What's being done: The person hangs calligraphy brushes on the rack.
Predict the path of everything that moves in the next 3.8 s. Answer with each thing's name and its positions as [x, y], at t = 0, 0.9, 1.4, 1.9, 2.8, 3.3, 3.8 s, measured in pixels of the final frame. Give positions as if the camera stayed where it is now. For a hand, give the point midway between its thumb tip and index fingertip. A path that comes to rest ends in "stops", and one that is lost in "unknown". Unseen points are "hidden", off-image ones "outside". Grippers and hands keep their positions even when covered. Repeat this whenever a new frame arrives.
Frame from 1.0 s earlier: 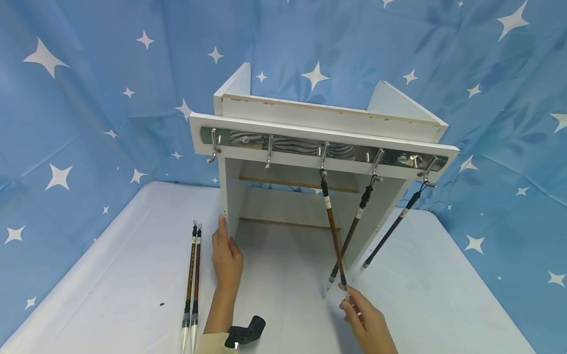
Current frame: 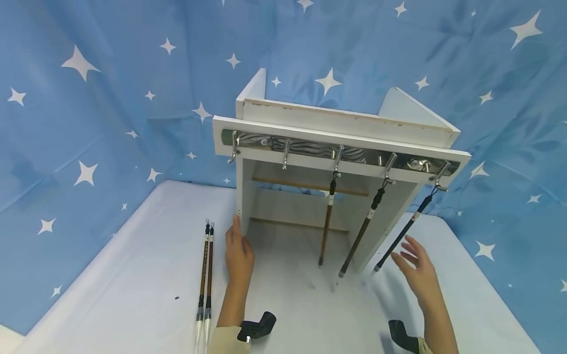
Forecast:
brown calligraphy brush with gold lettering: [203, 278] [203, 278] [201, 283] [194, 270] [200, 242] stops
left hand: [243, 228] [220, 224] [211, 262] [203, 254] [203, 237] stops
right hand: [402, 245] [367, 243] [368, 244] unknown

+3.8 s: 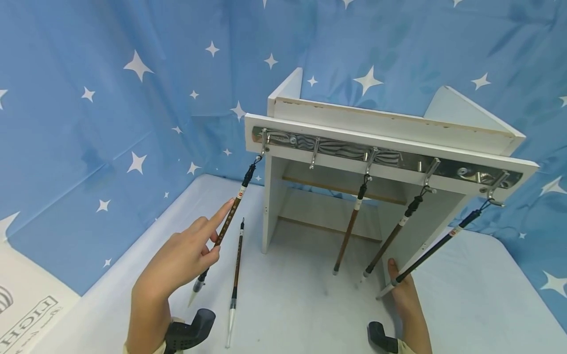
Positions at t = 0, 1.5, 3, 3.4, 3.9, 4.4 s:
brown calligraphy brush with gold lettering: [222, 233] [258, 215] [262, 206] stops
reddish-brown calligraphy brush: [237, 277] [237, 277] [237, 277] [247, 276] [242, 272] [237, 233]
left hand: [229, 227] [259, 215] [260, 234] [253, 265] [249, 251] [241, 220]

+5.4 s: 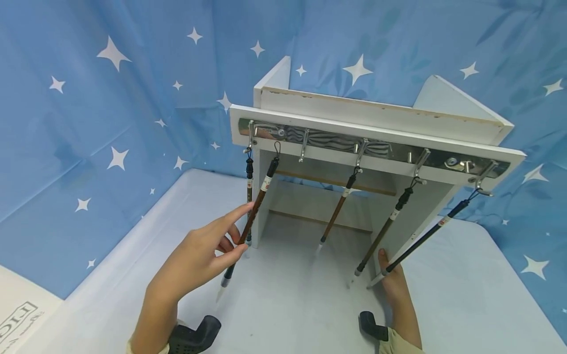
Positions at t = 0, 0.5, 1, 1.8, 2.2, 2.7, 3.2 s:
reddish-brown calligraphy brush: [248, 225] [260, 230] [260, 230] [260, 230] [259, 228] [264, 228] [282, 221]
left hand: [253, 230] [265, 235] [264, 234] [264, 232] [263, 231] [269, 230] [284, 228]

